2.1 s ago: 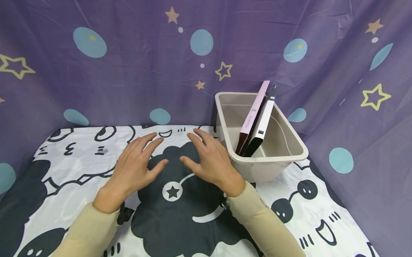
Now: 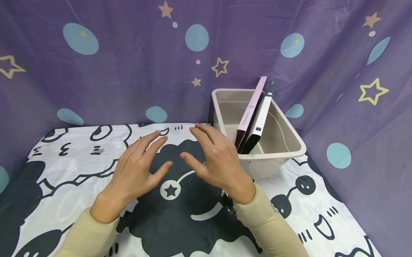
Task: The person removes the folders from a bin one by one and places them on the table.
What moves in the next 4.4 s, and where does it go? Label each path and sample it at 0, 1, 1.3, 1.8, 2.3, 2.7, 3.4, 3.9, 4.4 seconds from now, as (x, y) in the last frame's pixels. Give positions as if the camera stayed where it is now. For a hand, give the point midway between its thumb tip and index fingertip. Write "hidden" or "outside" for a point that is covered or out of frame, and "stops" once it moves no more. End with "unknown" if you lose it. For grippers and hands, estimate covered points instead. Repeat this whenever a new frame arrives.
left hand: (164, 149) (176, 146) (181, 145) (189, 144) (199, 143) (204, 143) (211, 144) (216, 143) (218, 141)
right hand: (181, 142) (191, 138) (194, 138) (203, 138) (216, 137) (228, 134) (244, 134) (259, 131) (267, 131)

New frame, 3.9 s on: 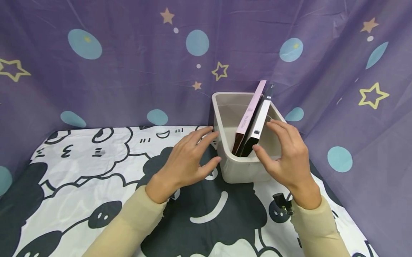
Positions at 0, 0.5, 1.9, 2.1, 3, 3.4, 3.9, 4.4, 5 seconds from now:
left hand: (214, 146) (216, 144) (224, 139) (226, 137) (232, 133) (233, 131) (235, 131) (237, 130) (243, 129)
right hand: (257, 134) (265, 134) (274, 136) (275, 136) (277, 140) stops

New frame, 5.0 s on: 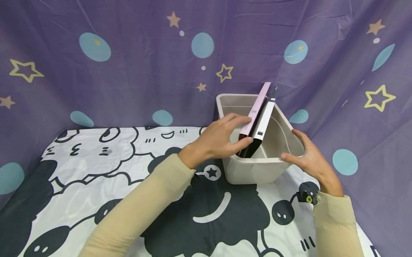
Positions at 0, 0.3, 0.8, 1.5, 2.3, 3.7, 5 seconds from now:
left hand: (246, 130) (248, 129) (250, 125) (251, 124) (250, 121) (253, 119) (244, 115)

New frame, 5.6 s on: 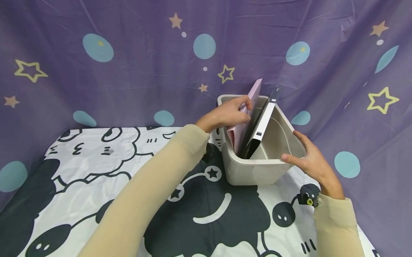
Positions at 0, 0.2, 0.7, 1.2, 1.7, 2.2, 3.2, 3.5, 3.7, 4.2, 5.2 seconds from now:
pink folder: (244, 121) (243, 120) (241, 120) (243, 120) (240, 118) (240, 118) (237, 115) (236, 113) (235, 112) (233, 111) (229, 108)
left hand: (243, 114) (241, 112) (237, 113) (239, 112) (234, 109) (234, 113) (230, 106) (228, 105) (226, 103) (222, 101) (215, 99)

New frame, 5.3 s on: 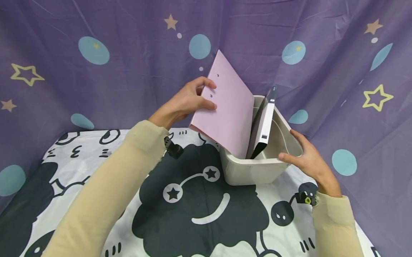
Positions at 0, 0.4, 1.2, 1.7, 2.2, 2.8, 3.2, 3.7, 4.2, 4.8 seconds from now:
pink folder: (225, 108) (222, 106) (217, 106) (215, 106) (212, 107) (210, 107) (208, 107) (207, 108) (205, 109) (202, 109)
left hand: (211, 99) (207, 98) (200, 99) (195, 100) (191, 101) (188, 102) (186, 103) (183, 104) (179, 105) (175, 106)

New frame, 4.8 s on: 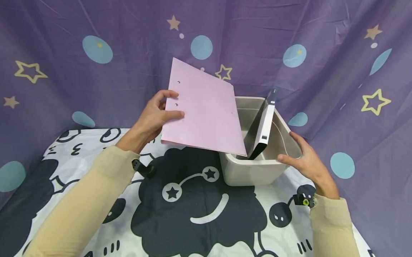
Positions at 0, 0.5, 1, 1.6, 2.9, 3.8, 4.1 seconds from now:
pink folder: (203, 109) (201, 110) (199, 112) (196, 116) (189, 121) (181, 124) (176, 126)
left hand: (176, 106) (174, 107) (170, 109) (166, 113) (157, 118) (147, 123) (142, 124)

